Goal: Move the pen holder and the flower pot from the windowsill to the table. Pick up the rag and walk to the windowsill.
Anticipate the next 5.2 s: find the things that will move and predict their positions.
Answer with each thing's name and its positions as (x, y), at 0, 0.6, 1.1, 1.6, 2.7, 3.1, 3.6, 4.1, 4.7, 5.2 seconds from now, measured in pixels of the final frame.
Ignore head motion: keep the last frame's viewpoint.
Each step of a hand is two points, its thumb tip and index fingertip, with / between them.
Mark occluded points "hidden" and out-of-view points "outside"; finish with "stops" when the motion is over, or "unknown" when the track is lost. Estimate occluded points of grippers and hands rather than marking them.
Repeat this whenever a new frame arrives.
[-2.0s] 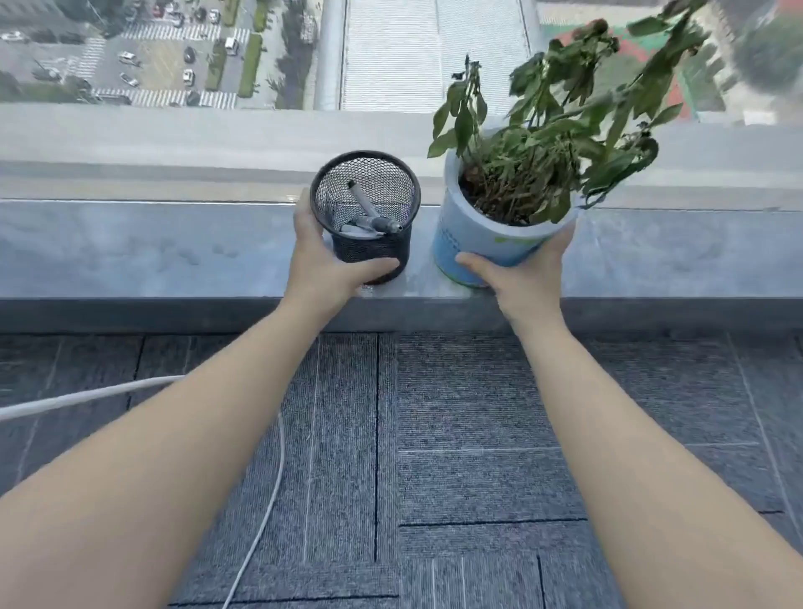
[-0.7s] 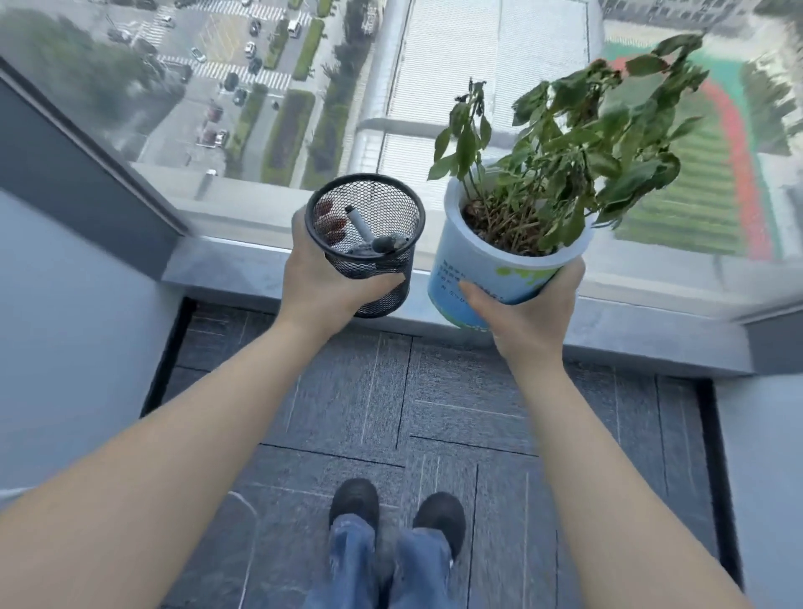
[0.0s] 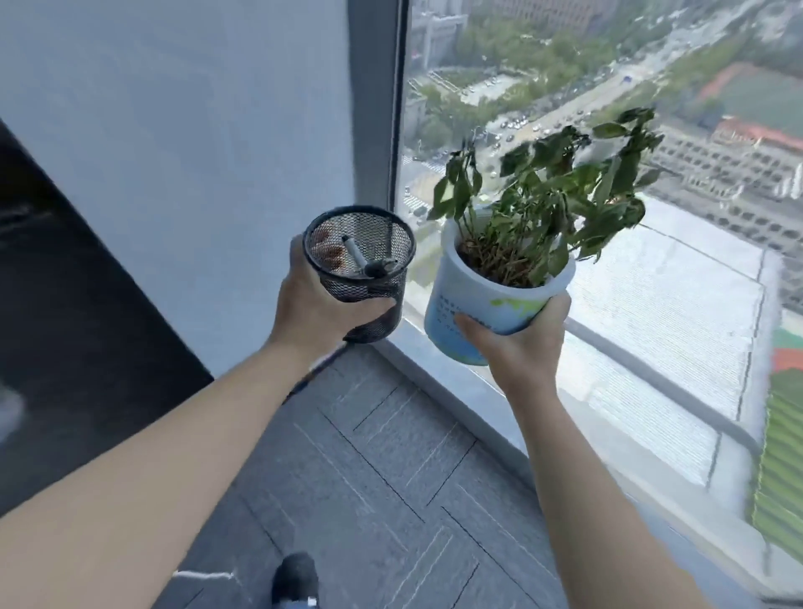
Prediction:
blue flower pot with plant: (497, 286) outside hidden hidden hidden hidden hidden hidden hidden hidden
right hand: (456, 320)/(523, 281) outside unknown

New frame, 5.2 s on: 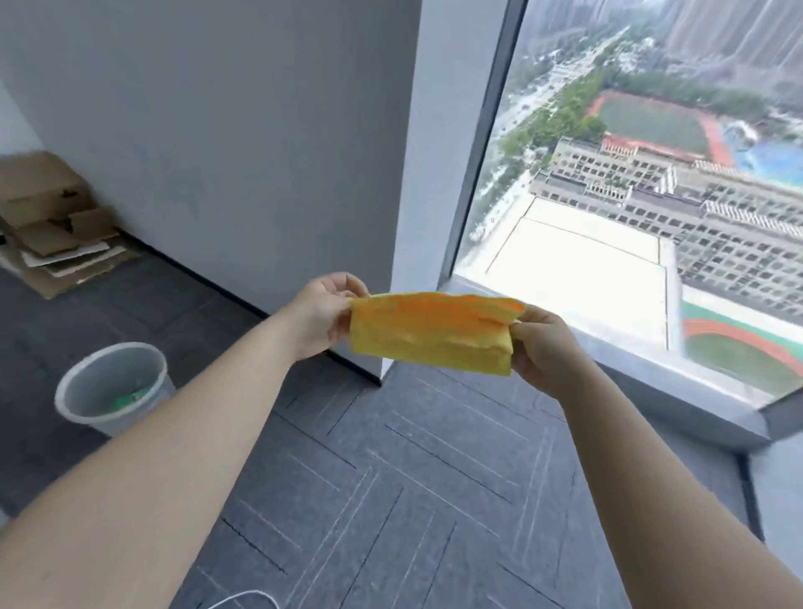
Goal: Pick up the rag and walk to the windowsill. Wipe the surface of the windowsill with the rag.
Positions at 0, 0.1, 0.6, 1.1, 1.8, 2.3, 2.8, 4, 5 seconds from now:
yellow rag: (433, 331) (482, 316) (528, 264) (527, 252) (504, 298) (500, 308) (499, 307) (471, 295) (458, 284)
left hand: (356, 302)/(372, 299) (403, 293)/(424, 290) (498, 257)/(502, 247) (509, 242)/(508, 234) (490, 290)/(485, 286) (487, 300)/(487, 301) (463, 294)/(461, 290) (446, 297)/(447, 292) (440, 297)/(440, 290)
right hand: (493, 331)/(478, 316) (549, 315)/(531, 306) (555, 262)/(562, 243) (549, 251)/(554, 249) (520, 298)/(524, 297) (511, 312)/(513, 308) (487, 305)/(494, 299) (473, 297)/(468, 290) (457, 286)/(454, 281)

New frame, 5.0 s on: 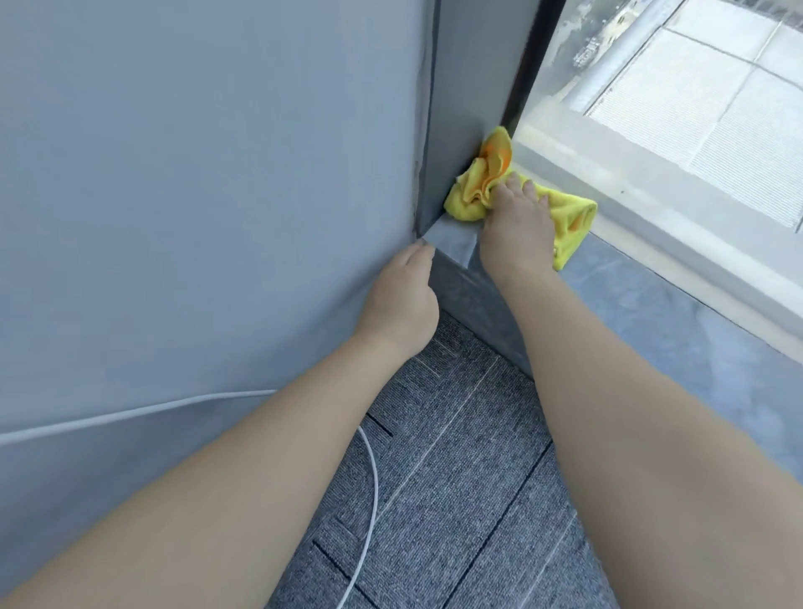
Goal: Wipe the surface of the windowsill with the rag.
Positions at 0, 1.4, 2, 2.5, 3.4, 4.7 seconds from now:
yellow rag: (517, 203) (563, 303) (594, 282) (547, 349) (560, 300) (605, 312)
left hand: (410, 279)/(422, 234) (457, 285)/(479, 259) (473, 280)/(499, 244) (467, 302)/(504, 282) (457, 304)/(490, 268) (505, 273)/(530, 224)
right hand: (507, 212)/(499, 184) (581, 323)/(553, 276) (585, 296)/(581, 240) (579, 360)/(551, 328) (556, 322)/(538, 270) (595, 329)/(592, 272)

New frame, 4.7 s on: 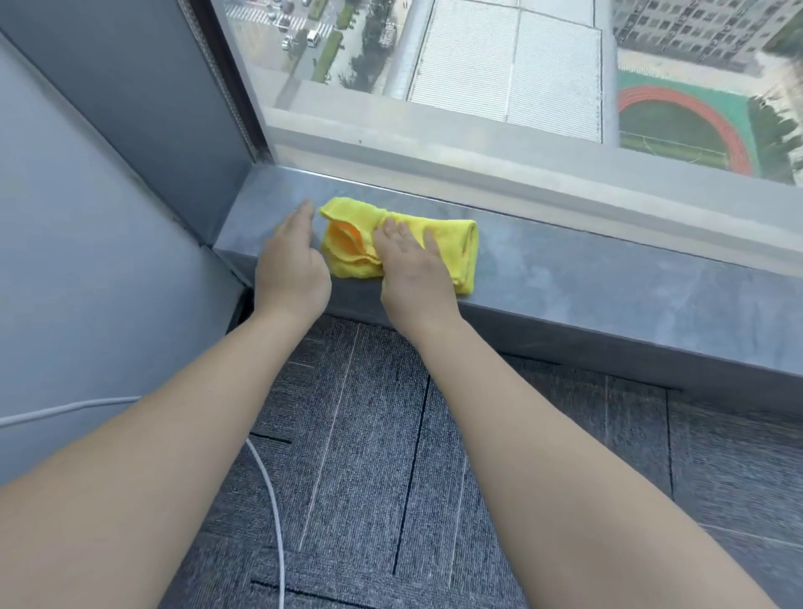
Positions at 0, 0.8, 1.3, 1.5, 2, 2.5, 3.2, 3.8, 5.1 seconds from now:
yellow rag: (400, 245) (580, 292) (574, 255) (563, 284) (543, 270) (373, 241) (597, 277) (702, 297) outside
left hand: (296, 247)/(302, 196) (439, 296)/(462, 254) (432, 273)/(433, 239) (433, 267)/(431, 237) (388, 252)/(388, 230) (303, 249)/(301, 213) (497, 284)/(488, 249) (554, 299)/(550, 264) (696, 329)/(675, 291)
right hand: (396, 262)/(378, 216) (562, 328)/(573, 266) (607, 260)/(600, 230) (582, 261)/(597, 234) (495, 273)/(528, 226) (337, 261)/(346, 210) (581, 283)/(589, 237) (634, 286)/(665, 249) outside

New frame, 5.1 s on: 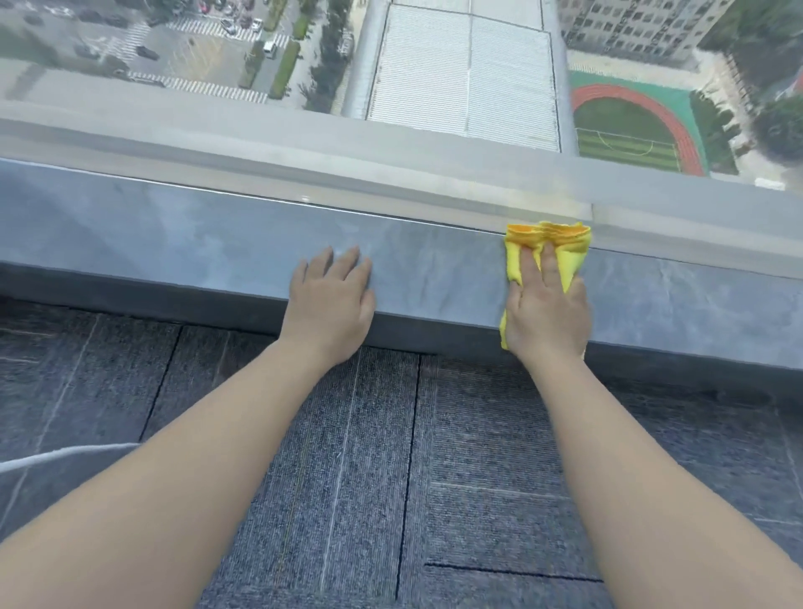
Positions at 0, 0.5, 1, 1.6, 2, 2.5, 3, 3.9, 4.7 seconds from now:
yellow rag: (545, 274) (412, 273) (427, 271) (459, 273) (604, 297) (470, 265) (596, 276) (675, 301) outside
left hand: (369, 286)/(366, 252) (303, 324)/(310, 294) (297, 299)/(309, 248) (369, 293)/(384, 238) (419, 287)/(436, 239) (413, 287)/(426, 238) (515, 305)/(498, 265) (606, 328)/(604, 283) (658, 312)/(645, 271)
right hand: (513, 280)/(524, 245) (395, 304)/(377, 257) (401, 299)/(404, 247) (437, 298)/(429, 259) (572, 311)/(585, 272) (450, 300)/(438, 255) (581, 299)/(565, 258) (659, 327)/(640, 285) outside

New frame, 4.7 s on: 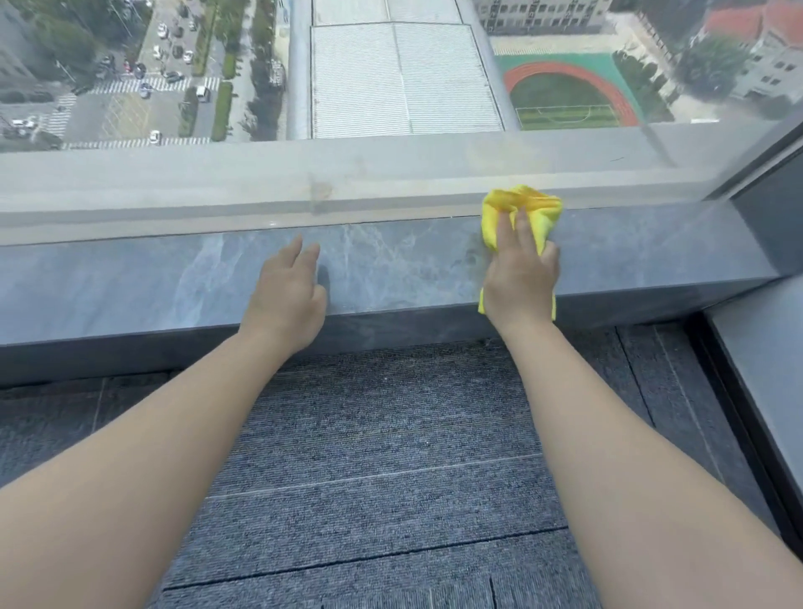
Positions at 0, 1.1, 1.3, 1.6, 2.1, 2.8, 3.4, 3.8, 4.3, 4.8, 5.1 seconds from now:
yellow rag: (519, 239) (389, 253) (318, 278) (426, 261) (381, 260) (530, 239) (607, 218) (603, 243) (729, 240) (717, 226) (621, 247)
left hand: (312, 278)/(312, 239) (260, 335)/(267, 280) (268, 347)/(273, 289) (282, 322)/(292, 281) (341, 307)/(340, 265) (471, 271)/(488, 232) (508, 275)/(503, 241) (537, 268)/(517, 243) (585, 253)/(568, 228) (590, 255)/(569, 227) (574, 273)/(550, 240)
right hand: (501, 243)/(502, 209) (382, 277)/(366, 230) (311, 308)/(284, 271) (415, 282)/(405, 243) (373, 290)/(350, 253) (518, 255)/(505, 221) (613, 242)/(568, 211) (590, 262)/(582, 227) (699, 250)/(719, 218) (695, 235)/(702, 201) (612, 260)/(594, 224)

